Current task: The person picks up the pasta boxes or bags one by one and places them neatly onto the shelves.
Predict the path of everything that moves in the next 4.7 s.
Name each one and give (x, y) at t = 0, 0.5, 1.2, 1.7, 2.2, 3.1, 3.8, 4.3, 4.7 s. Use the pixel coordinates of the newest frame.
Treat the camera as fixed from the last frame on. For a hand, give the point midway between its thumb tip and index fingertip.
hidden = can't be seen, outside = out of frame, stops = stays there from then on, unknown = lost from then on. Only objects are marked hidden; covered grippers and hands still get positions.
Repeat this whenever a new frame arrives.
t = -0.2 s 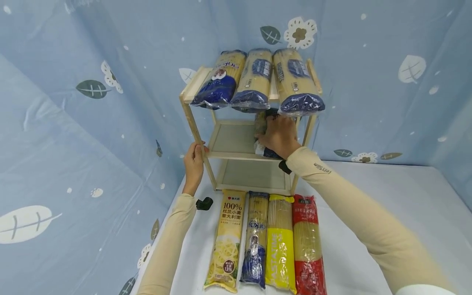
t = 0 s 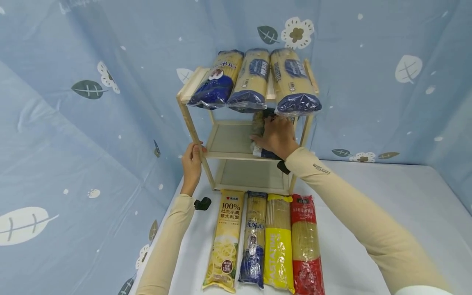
right hand: (261, 131) (261, 128) (268, 146) (275, 159) (285, 181) (296, 221) (295, 248) (294, 253) (295, 254)

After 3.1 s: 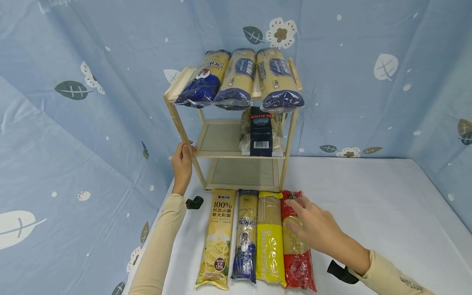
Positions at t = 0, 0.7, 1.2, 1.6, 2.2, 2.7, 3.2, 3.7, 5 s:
red spaghetti pack: (295, 240) (295, 240) (296, 238) (296, 238) (295, 238) (295, 237) (297, 235) (280, 239) (237, 191)
right hand: (285, 215) (285, 242) (284, 247) (285, 248) (286, 247) (290, 245) (293, 243) (277, 249) (236, 200)

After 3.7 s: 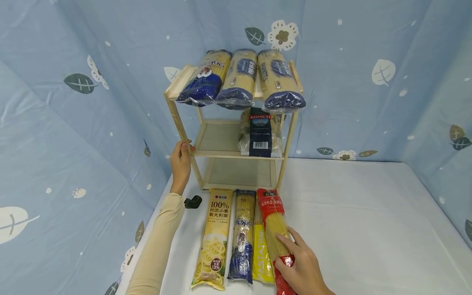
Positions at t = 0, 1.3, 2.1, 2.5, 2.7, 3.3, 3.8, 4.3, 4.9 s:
red spaghetti pack: (278, 238) (237, 191) (223, 146) (221, 134) (223, 134) stops
right hand: (275, 249) (236, 199) (218, 146) (214, 137) (215, 138) (208, 141) (213, 145) (228, 160) (243, 186)

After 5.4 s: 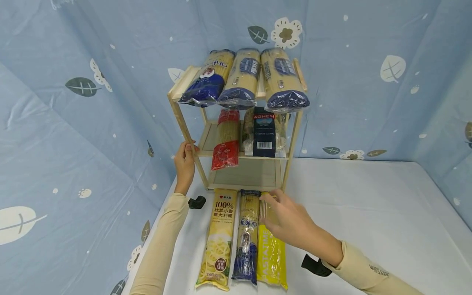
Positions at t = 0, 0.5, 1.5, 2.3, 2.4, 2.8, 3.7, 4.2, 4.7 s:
bright yellow spaghetti pack: (271, 241) (271, 241) (271, 238) (273, 236) (272, 235) (270, 233) (269, 195) (263, 177) (264, 170)
right hand: (259, 212) (262, 230) (258, 238) (266, 237) (266, 237) (264, 235) (264, 195) (262, 178) (263, 172)

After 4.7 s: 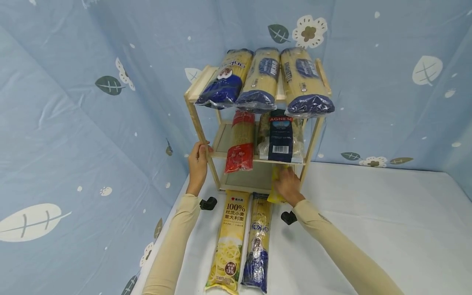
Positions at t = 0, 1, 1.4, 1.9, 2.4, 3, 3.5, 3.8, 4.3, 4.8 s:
bright yellow spaghetti pack: (278, 174) (281, 177) (282, 178) (286, 181) stops
pale yellow 100% pasta pack: (230, 240) (230, 240) (230, 240) (230, 240) (230, 240) (232, 240) (232, 241) (232, 239) (230, 237) (230, 223)
left hand: (204, 144) (204, 144) (204, 144) (206, 158) (221, 211) (238, 259) (236, 257) (233, 253) (227, 250) (226, 240)
right hand: (277, 176) (279, 183) (278, 186) (295, 170) (316, 134) (312, 134) stops

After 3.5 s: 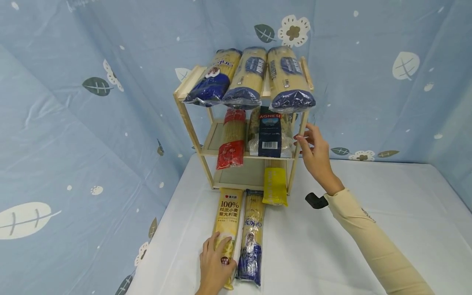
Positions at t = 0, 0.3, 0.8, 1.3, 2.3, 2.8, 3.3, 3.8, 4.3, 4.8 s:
pale yellow 100% pasta pack: (226, 237) (225, 235) (224, 233) (223, 220) (221, 184) (225, 173) (226, 171) (226, 172) stops
left hand: (230, 252) (226, 248) (220, 246) (218, 235) (217, 191) (223, 179) (228, 180) (229, 184) (230, 188) (232, 197)

